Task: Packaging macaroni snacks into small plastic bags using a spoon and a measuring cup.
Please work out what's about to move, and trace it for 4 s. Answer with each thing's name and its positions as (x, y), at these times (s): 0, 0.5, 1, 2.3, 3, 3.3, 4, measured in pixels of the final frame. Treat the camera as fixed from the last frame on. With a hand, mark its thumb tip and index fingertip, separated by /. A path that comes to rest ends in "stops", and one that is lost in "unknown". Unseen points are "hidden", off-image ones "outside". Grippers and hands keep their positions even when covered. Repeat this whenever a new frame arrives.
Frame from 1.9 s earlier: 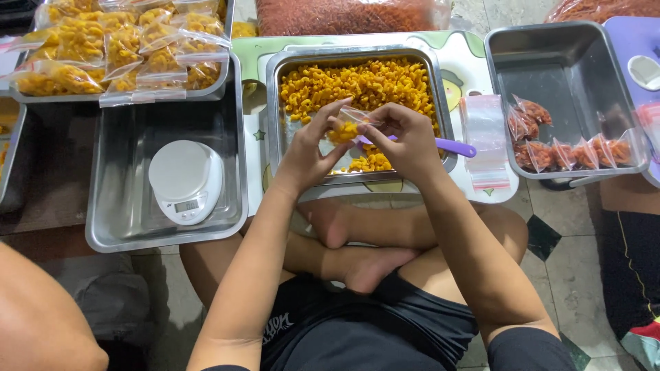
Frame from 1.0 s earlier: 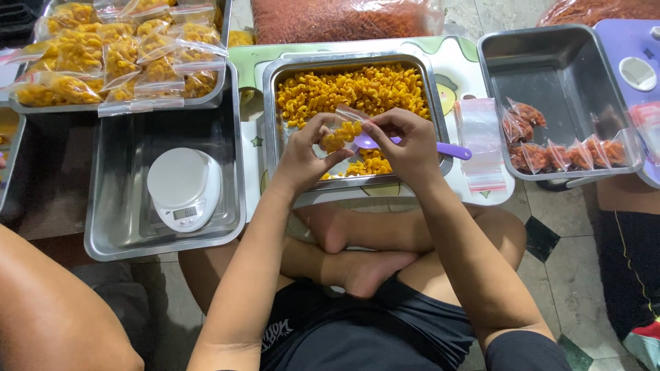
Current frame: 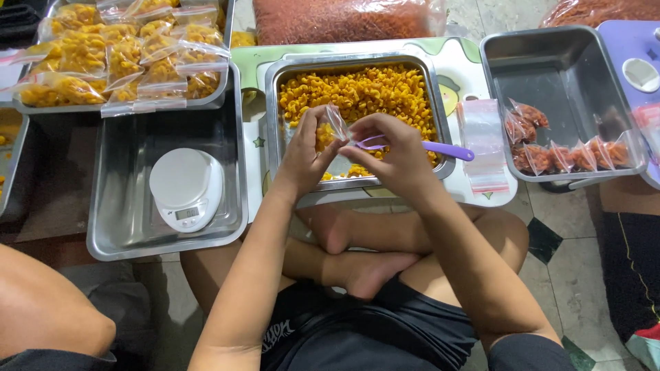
small clear zip bag of yellow macaroni: (329, 130) (327, 129) (313, 124) (332, 128) (330, 134) (333, 133) (344, 129)
purple plastic spoon: (423, 145) (405, 143) (411, 154) (391, 109) (407, 146) (407, 151) (421, 155)
left hand: (347, 139)/(333, 105) (351, 141)/(331, 103) (337, 128)/(320, 100) (355, 139)/(337, 115) (352, 137)/(340, 128) (354, 140)/(339, 118) (362, 156)/(354, 121)
right hand: (341, 152)/(350, 131) (422, 149)/(422, 141) (431, 154)/(426, 149) (407, 115)/(398, 106) (429, 157)/(424, 147) (402, 150)/(399, 132) (363, 119)/(364, 121)

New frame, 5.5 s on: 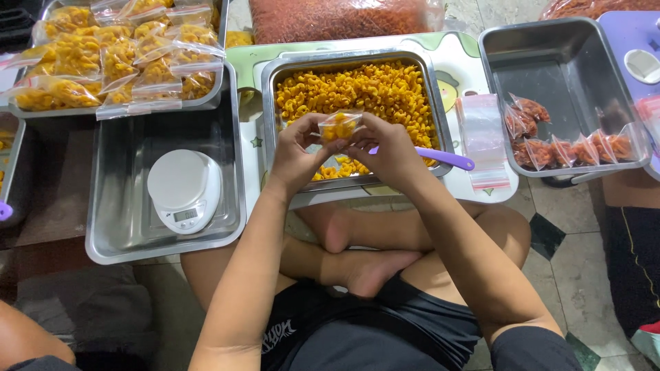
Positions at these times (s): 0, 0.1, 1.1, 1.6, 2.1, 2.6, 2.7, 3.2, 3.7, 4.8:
small clear zip bag of yellow macaroni: (338, 127) (337, 122) (281, 103) (151, 183) (162, 183) (162, 183) (162, 183) (161, 182) (76, 158) hidden
left hand: (349, 144)/(339, 120) (346, 139)/(338, 119) (315, 127)/(325, 125) (340, 136)/(337, 128) (352, 145)/(343, 131) (351, 145)/(342, 132) (352, 144)/(342, 131) (350, 145)/(340, 131) (352, 143)/(343, 134) (344, 136)/(339, 139)
right hand: (344, 152)/(349, 127) (344, 149)/(349, 124) (293, 88)/(290, 89) (146, 163)/(152, 164) (165, 154)/(170, 135) (161, 156)/(164, 145) (161, 157)/(165, 145) (161, 160)/(160, 149) (94, 144)/(80, 133) (431, 21)/outside

